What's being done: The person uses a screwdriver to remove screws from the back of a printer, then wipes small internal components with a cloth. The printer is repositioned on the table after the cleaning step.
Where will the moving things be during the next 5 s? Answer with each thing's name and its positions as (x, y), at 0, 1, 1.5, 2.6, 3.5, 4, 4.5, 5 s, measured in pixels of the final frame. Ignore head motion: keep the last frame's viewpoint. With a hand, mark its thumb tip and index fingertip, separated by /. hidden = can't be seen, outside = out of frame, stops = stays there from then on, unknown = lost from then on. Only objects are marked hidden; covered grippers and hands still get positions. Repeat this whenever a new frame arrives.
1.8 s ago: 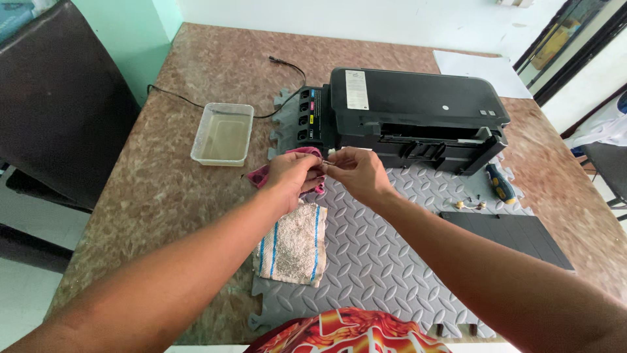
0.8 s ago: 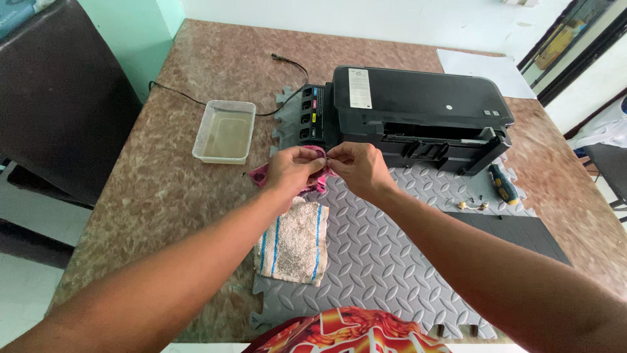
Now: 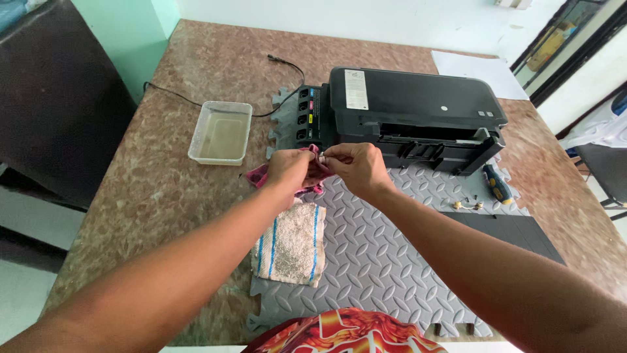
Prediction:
left hand: (312, 152)/(320, 157) (315, 154)/(317, 156) (318, 158)/(320, 162) (321, 159)/(325, 159) (321, 164)/(321, 168) (320, 160)/(325, 163) (323, 165)/(324, 170) (314, 158)/(320, 164)

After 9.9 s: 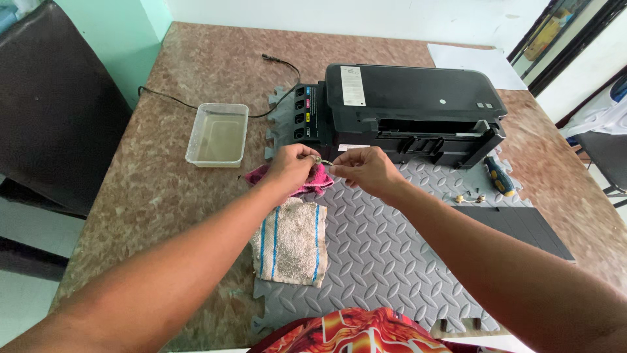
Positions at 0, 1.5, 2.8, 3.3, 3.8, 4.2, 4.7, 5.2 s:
small white tube with end fittings: (325, 162) (365, 187) (364, 186) (365, 191) (358, 196) stops
small tube with yellowish end fittings: (470, 199) (470, 199) (470, 199) (470, 199) (441, 188) (417, 178) (385, 165) (351, 172)
left hand: (315, 157)/(319, 159) (348, 191)/(349, 192) (353, 191)/(349, 190) (351, 194)/(346, 193) (342, 178)/(340, 177) (330, 166)/(330, 170) (341, 167)/(339, 167) (347, 176)/(344, 176)
right hand: (332, 169)/(334, 171) (369, 193)/(372, 186) (371, 195)/(372, 188) (382, 196)/(380, 188) (451, 197)/(456, 190) (449, 193)/(454, 187) (392, 158)/(385, 162) (368, 156)/(361, 165)

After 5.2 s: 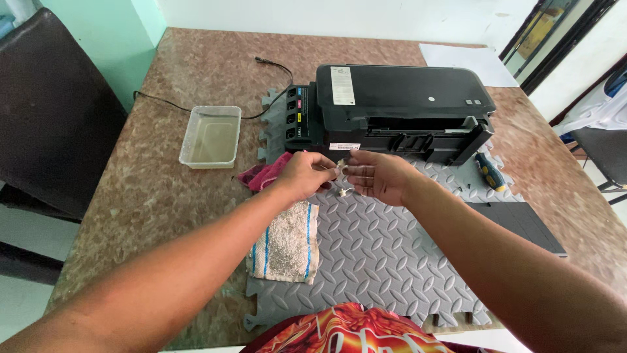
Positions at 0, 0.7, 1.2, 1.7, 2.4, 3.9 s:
pink cloth: (266, 174) (294, 175) (287, 175) (282, 172) stops
small tube with yellowish end fittings: (341, 167) (340, 162) (334, 161) (324, 164) (323, 162) (322, 157)
left hand: (338, 172)/(336, 172) (305, 157)/(300, 159) (299, 152)/(301, 162) (304, 178)/(311, 167) (314, 176)/(314, 174) (316, 169)/(319, 178)
right hand: (358, 152)/(351, 161) (341, 160)/(339, 166) (337, 161)/(335, 163) (325, 164)/(322, 169) (323, 166)/(322, 172) (322, 161)/(320, 166)

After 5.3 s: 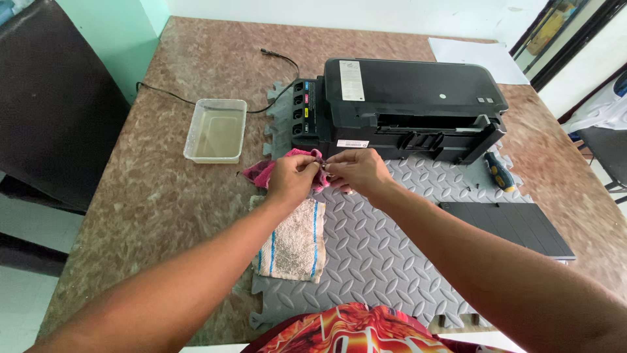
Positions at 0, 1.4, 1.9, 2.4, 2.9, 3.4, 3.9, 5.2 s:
small tube with yellowish end fittings: (324, 165) (336, 174) (334, 177) (334, 176) (337, 175) (332, 177) (330, 168) (333, 174)

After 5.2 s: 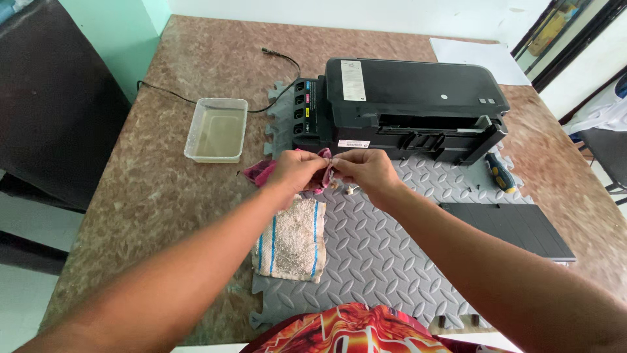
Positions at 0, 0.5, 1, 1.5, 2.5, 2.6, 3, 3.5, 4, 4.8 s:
small tube with yellowish end fittings: (333, 176) (327, 169) (334, 167) (330, 171) (335, 162) (333, 161) (333, 162) (334, 164) (331, 170) (336, 162)

